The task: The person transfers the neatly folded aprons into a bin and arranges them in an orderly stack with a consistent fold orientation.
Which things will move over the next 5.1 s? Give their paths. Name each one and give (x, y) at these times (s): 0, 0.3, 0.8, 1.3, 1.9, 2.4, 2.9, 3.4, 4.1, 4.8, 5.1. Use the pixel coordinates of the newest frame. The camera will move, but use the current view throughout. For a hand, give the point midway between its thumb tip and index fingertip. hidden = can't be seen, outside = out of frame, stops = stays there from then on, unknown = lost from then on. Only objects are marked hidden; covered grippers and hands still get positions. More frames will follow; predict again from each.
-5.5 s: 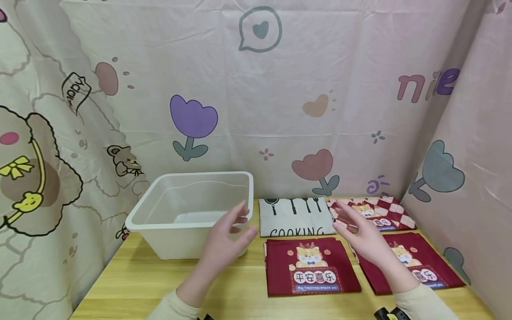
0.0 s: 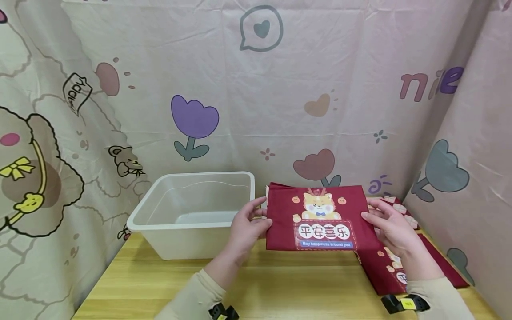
red folded apron with cartoon dog: (322, 218) (308, 210) (284, 203) (261, 199) (231, 195) (214, 194) (206, 192) (202, 194) (216, 217) stops
left hand: (264, 210) (250, 203) (226, 195) (202, 193) (177, 190) (162, 190) (153, 190) (150, 191) (148, 192) (164, 195) (171, 199)
right hand: (360, 208) (347, 199) (323, 193) (297, 188) (268, 184) (249, 181) (238, 181) (234, 181) (237, 177) (250, 190) (258, 193)

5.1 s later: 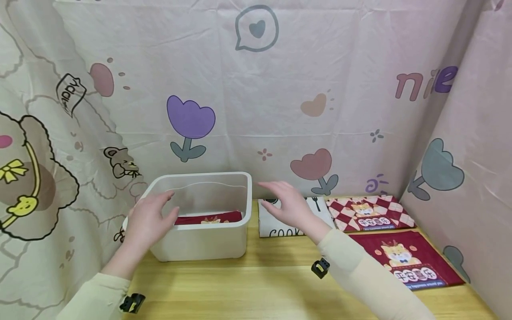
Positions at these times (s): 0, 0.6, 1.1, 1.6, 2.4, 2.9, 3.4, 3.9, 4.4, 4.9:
red folded apron with cartoon dog: (404, 260) (404, 260) (404, 260) (404, 260) (404, 260) (405, 261) (401, 262) (381, 263) (360, 264) (342, 265)
left hand: (168, 200) (189, 207) (207, 216) (230, 225) (262, 239) (274, 247) (280, 242) (281, 242) (276, 243) (273, 246)
right hand: (255, 194) (276, 204) (304, 213) (326, 223) (365, 239) (377, 255) (373, 259) (353, 261) (332, 262) (316, 263)

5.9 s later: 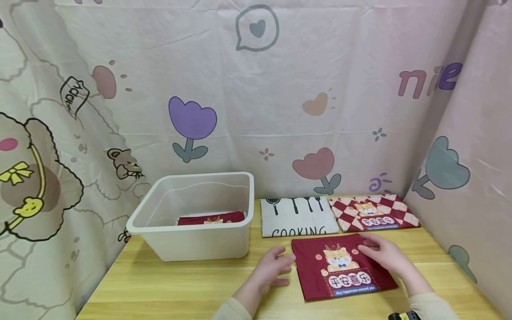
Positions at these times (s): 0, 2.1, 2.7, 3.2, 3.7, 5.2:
red folded apron with cartoon dog: (342, 266) (339, 266) (337, 249) (337, 235) (332, 222) (275, 201)
left hand: (285, 254) (291, 255) (285, 237) (282, 221) (275, 208) (217, 186)
right hand: (357, 243) (371, 251) (370, 238) (375, 222) (372, 209) (317, 190)

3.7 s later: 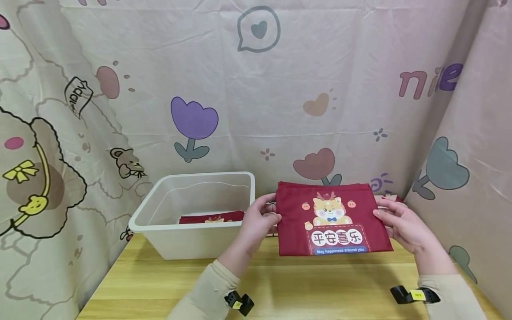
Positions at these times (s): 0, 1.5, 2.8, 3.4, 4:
red folded apron with cartoon dog: (332, 221) (276, 201) (231, 195) (217, 194) (205, 194)
left hand: (275, 207) (219, 186) (174, 180) (162, 180) (152, 182)
right hand: (372, 209) (317, 190) (271, 183) (255, 182) (241, 181)

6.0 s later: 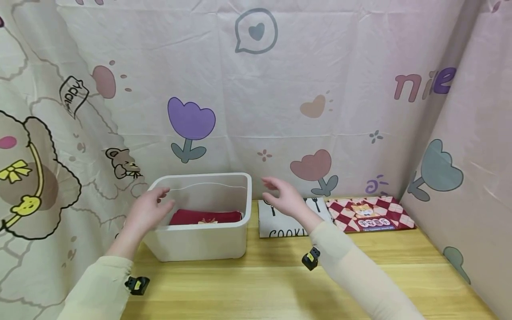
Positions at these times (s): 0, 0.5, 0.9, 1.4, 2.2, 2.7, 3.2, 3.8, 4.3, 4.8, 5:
white folded COOKING apron: (294, 220) (294, 220) (294, 220) (294, 220) (294, 218) (296, 223) (298, 236) (303, 249) (307, 251) stops
left hand: (163, 196) (173, 199) (188, 205) (207, 214) (240, 233) (262, 248) (265, 249) (265, 248) (266, 246) (263, 243) (262, 243)
right hand: (257, 187) (268, 196) (276, 204) (284, 214) (291, 230) (292, 237) (294, 252) (301, 268) (305, 265) (323, 244) (331, 241)

